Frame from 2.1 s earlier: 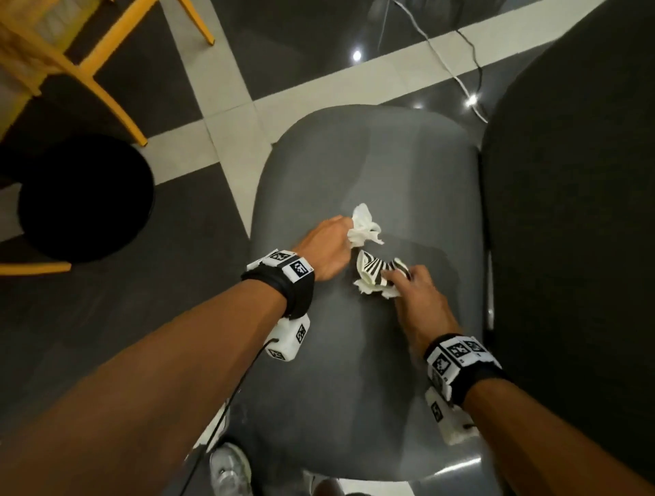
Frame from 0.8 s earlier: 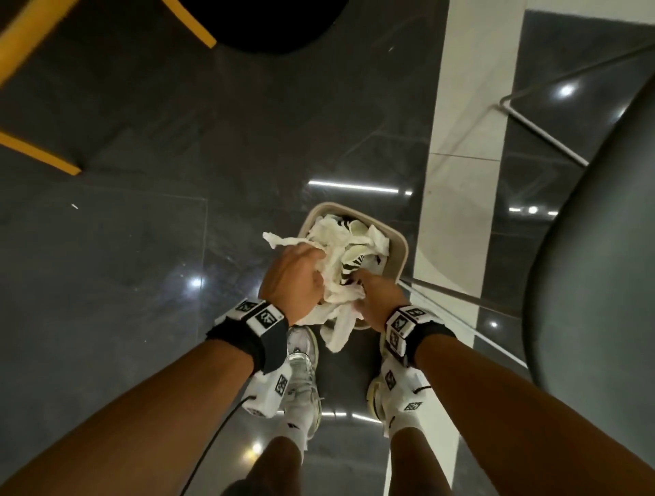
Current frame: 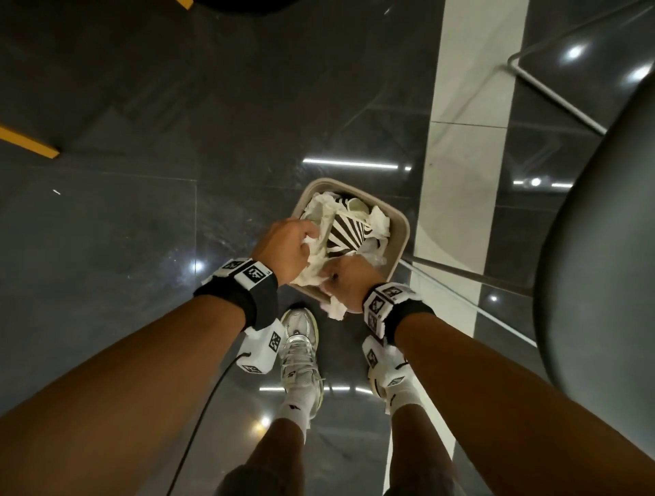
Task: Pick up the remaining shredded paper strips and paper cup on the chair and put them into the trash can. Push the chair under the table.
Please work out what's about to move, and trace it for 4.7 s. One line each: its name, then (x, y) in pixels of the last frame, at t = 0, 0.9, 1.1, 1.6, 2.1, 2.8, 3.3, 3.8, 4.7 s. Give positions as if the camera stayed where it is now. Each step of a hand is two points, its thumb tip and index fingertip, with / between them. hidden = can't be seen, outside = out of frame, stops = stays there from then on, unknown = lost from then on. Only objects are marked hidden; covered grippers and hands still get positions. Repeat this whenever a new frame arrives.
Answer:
white shredded paper strips: (319, 245) (343, 230) (353, 244) (354, 235) (358, 245) (347, 243) stops
left hand: (302, 244)/(315, 235) (358, 261)/(356, 262) (359, 256)/(354, 257) (331, 220)/(336, 221) (345, 246)/(350, 221) outside unknown
right hand: (324, 282)/(320, 277) (352, 261)/(342, 247) (361, 260)/(349, 246) (363, 249)/(361, 236) (380, 279)/(374, 265) outside unknown

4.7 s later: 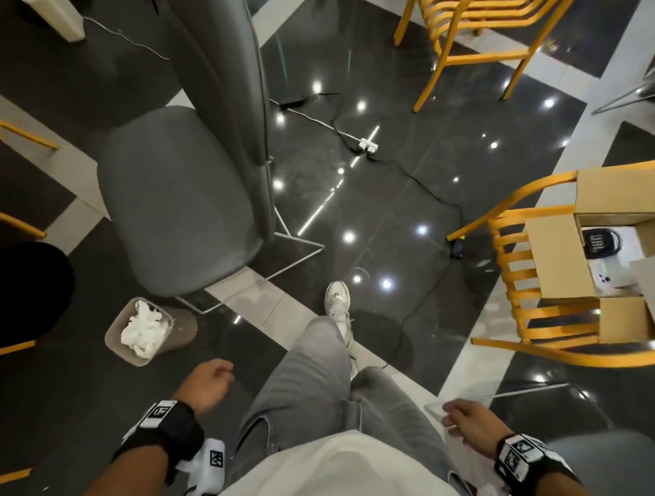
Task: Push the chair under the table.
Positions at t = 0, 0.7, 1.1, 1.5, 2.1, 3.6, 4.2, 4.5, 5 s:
grey padded chair: (205, 169) (205, 169) (205, 169) (185, 144) (187, 159) (200, 198) (162, 203) (128, 213) (91, 225)
left hand: (231, 381)/(236, 374) (241, 244)/(246, 238) (195, 98)/(219, 115) outside/(228, 12) outside (162, 100)/(188, 122) (66, 104)/(100, 131) outside/(6, 153) outside
right hand: (459, 419)/(449, 427) (416, 181)/(416, 186) (357, 102)/(357, 111) (301, 31)/(301, 26) outside outside outside outside outside

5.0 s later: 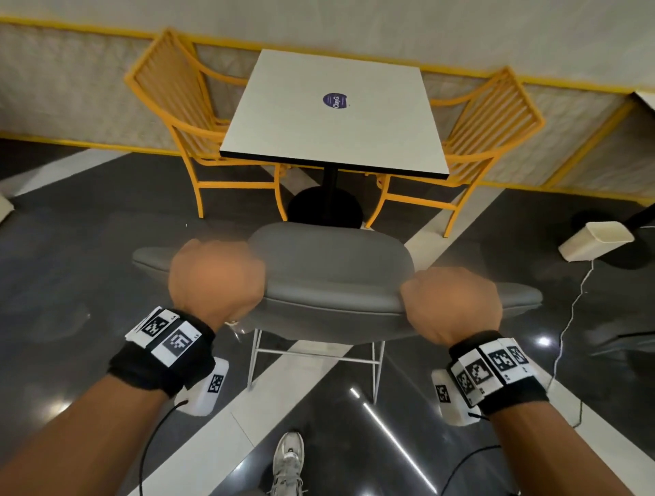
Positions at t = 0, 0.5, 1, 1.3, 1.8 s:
grey padded chair: (331, 291) (327, 239) (334, 197) (336, 179) (338, 171)
left hand: (247, 261)/(238, 280) (256, 196)/(247, 215) (274, 141)/(263, 160) (280, 122)/(271, 139) (280, 115)/(273, 130)
right hand: (415, 282)/(434, 307) (401, 219)/(417, 240) (396, 160)/(409, 179) (395, 137)/(408, 154) (394, 130)/(406, 146)

